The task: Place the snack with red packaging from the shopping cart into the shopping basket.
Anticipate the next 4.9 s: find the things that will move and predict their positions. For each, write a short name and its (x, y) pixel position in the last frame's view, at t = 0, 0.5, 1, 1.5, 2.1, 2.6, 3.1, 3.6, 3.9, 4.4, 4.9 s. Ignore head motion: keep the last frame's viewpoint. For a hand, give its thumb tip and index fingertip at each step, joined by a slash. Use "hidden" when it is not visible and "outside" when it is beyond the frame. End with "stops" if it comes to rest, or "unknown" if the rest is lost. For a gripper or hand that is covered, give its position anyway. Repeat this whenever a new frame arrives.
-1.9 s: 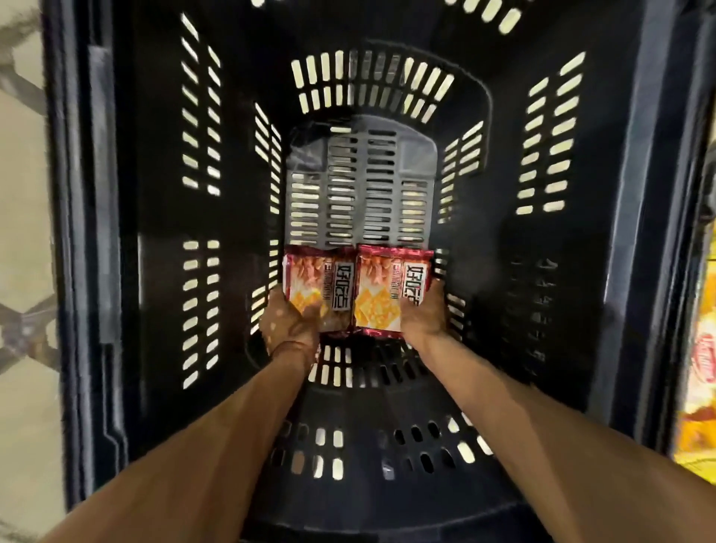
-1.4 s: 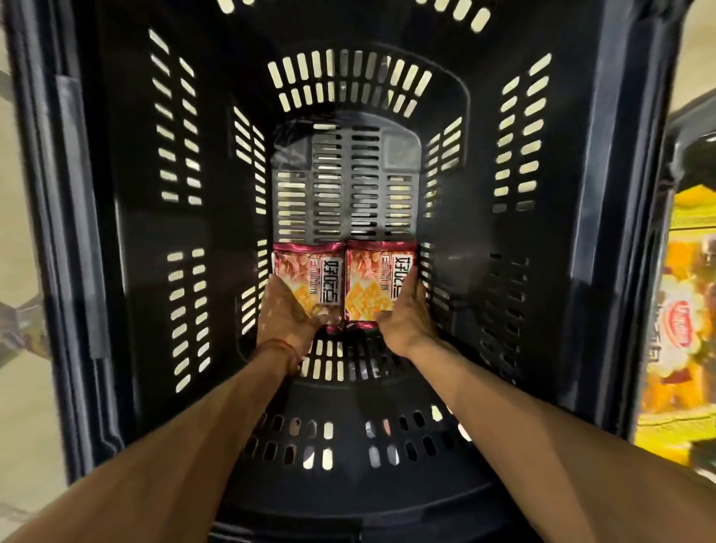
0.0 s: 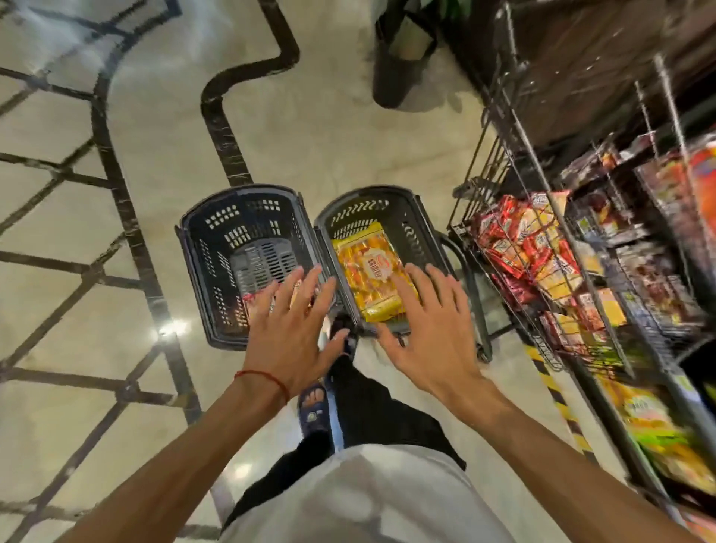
dark red biscuit packet: hidden (569, 333) (569, 333) (569, 333) (569, 333) (569, 333) (569, 333) (564, 331) (551, 335) (556, 329) (627, 312)
dark red biscuit packet: hidden (602, 308) (602, 308) (602, 308) (602, 308) (602, 308) (604, 311) (620, 301) (615, 295) (630, 288) (705, 274)
left hand: (344, 326)/(325, 281) (523, 387)/(513, 328) (700, 422)/(690, 365) outside/(715, 288) (684, 295)/(655, 267) (619, 312)/(588, 294) (609, 320)/(578, 301) (594, 326)/(555, 314) (571, 328)/(538, 320) (579, 328)/(559, 318) (665, 301)/(634, 293)
right hand: (381, 322)/(397, 272) (559, 403)/(595, 362) outside outside (704, 295)/(685, 269) (621, 307)/(608, 280) (604, 322)/(594, 293) (615, 305)/(610, 289) (615, 294)/(606, 284) (629, 288)/(624, 280) (708, 274)/(695, 262)

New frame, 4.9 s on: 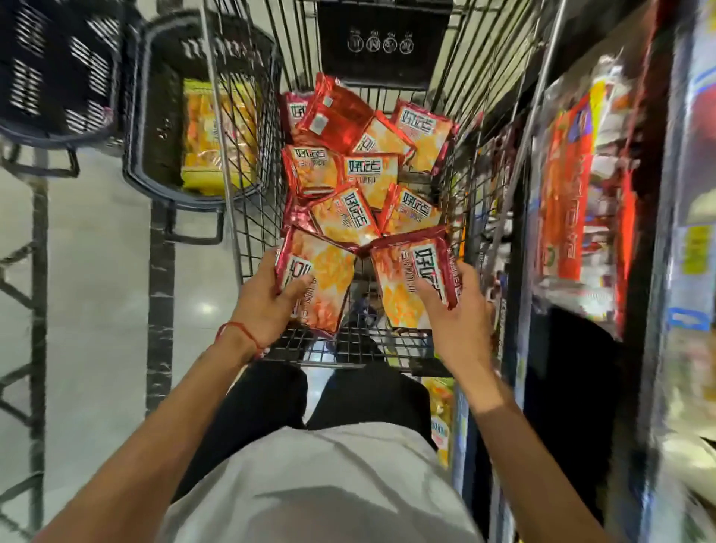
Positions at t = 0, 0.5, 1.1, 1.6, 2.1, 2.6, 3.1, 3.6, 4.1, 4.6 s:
dark red biscuit packet: (314, 279) (225, 304) outside outside outside outside (49, 96) (100, 116) (112, 127) (111, 126)
dark red biscuit packet: (415, 279) (330, 308) outside outside outside outside (92, 102) (135, 119) (147, 129) (145, 126)
left hand: (313, 275)/(298, 249) (185, 300)/(181, 276) outside outside outside outside (33, 81)/(30, 82) (89, 104)/(78, 107) (98, 123)/(92, 120) (103, 138)/(98, 118)
right hand: (422, 281)/(443, 266) (337, 310)/(361, 293) outside outside outside outside (87, 94)/(109, 99) (132, 111)/(148, 115) (144, 131)/(163, 122) (133, 139)/(150, 123)

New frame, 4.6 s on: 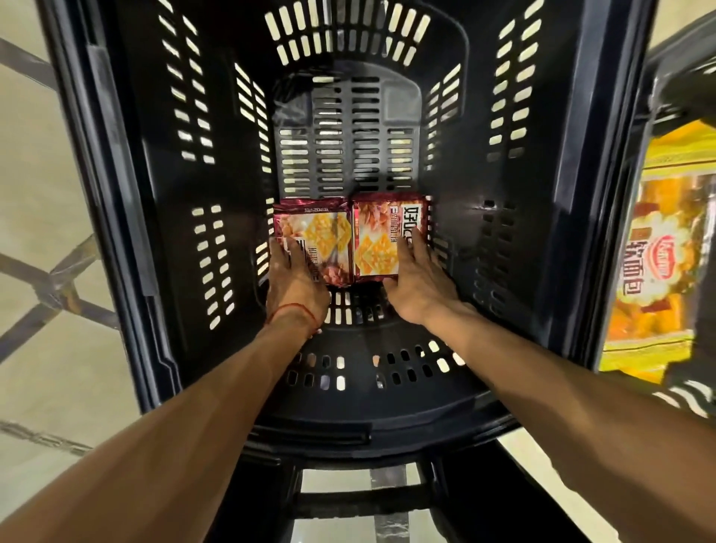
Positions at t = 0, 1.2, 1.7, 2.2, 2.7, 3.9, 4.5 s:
dark red biscuit packet: (388, 236) (400, 262) stops

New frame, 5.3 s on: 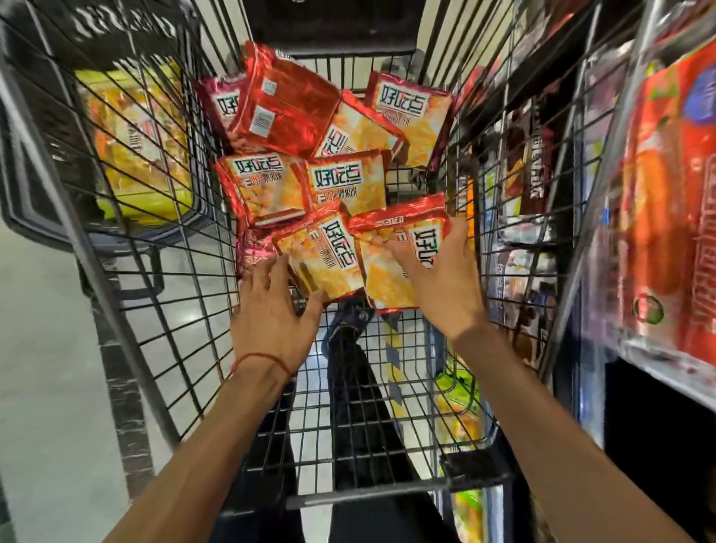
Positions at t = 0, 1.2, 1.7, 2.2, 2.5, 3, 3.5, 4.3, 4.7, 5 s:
orange-red biscuit packet: (319, 254) (299, 296) (162, 505) outside outside outside outside outside outside outside
orange-red biscuit packet: (402, 252) (428, 299) (367, 458) outside outside outside outside outside outside outside
left hand: (320, 291)/(286, 258) (273, 297)/(261, 263) outside/(51, 506) outside outside outside outside outside outside outside
right hand: (389, 239)/(436, 220) (455, 280)/(498, 251) (412, 539)/(458, 412) outside outside outside outside outside outside outside

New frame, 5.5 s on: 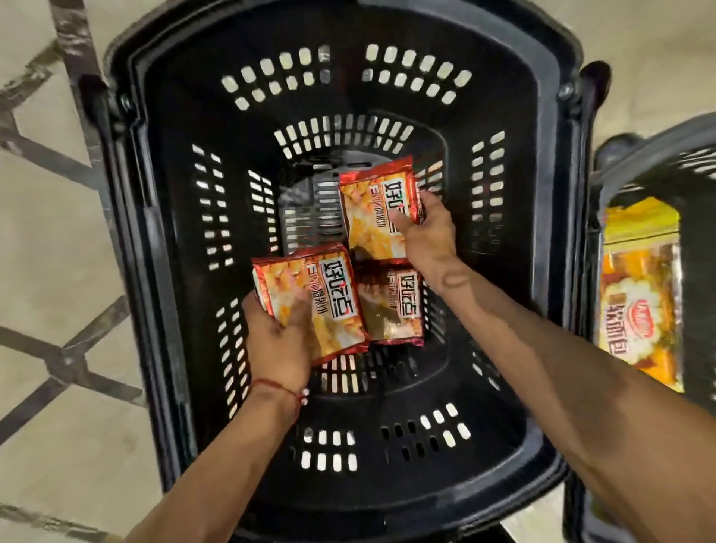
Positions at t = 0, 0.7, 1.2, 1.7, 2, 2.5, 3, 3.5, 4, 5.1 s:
orange-red biscuit packet: (312, 305) (308, 292) (314, 218) (313, 218) (313, 218) (313, 218) (313, 218) (313, 218) (313, 218) hidden
left hand: (305, 292)/(282, 283) (306, 278)/(279, 265) (313, 205)/(280, 202) (335, 281)/(314, 228) (408, 512)/(351, 328) unknown
right hand: (391, 211)/(400, 199) (407, 255)/(409, 217) (398, 285)/(413, 230) (416, 314)/(426, 249) outside/(595, 373) unknown

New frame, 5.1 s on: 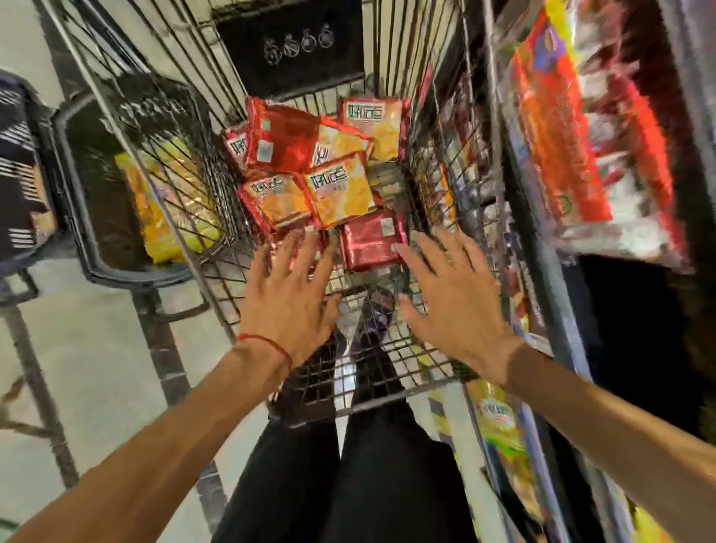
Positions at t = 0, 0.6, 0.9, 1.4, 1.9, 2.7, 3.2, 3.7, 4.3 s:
shiny crimson snack packet: (298, 241) (298, 241) (298, 241) (298, 241) (298, 241) (308, 248) (315, 253) (306, 268) (255, 351)
shiny crimson snack packet: (373, 240) (373, 240) (369, 250) (369, 260) (374, 240) (384, 242) (383, 244) (405, 256) (389, 307)
left hand: (339, 288)/(326, 235) (319, 276)/(299, 254) (322, 277)/(304, 253) (322, 279)/(303, 258) (317, 271)/(295, 253) (324, 256)/(284, 261) (325, 250)/(304, 262) (307, 268)/(276, 261) (232, 370)/(205, 350)
right hand: (402, 295)/(408, 244) (361, 248)/(373, 208) (364, 260)/(382, 219) (368, 258)/(384, 230) (372, 244)/(388, 229) (383, 248)/(392, 232) (380, 246)/(391, 232) (399, 238)/(424, 222) (400, 296)/(425, 237)

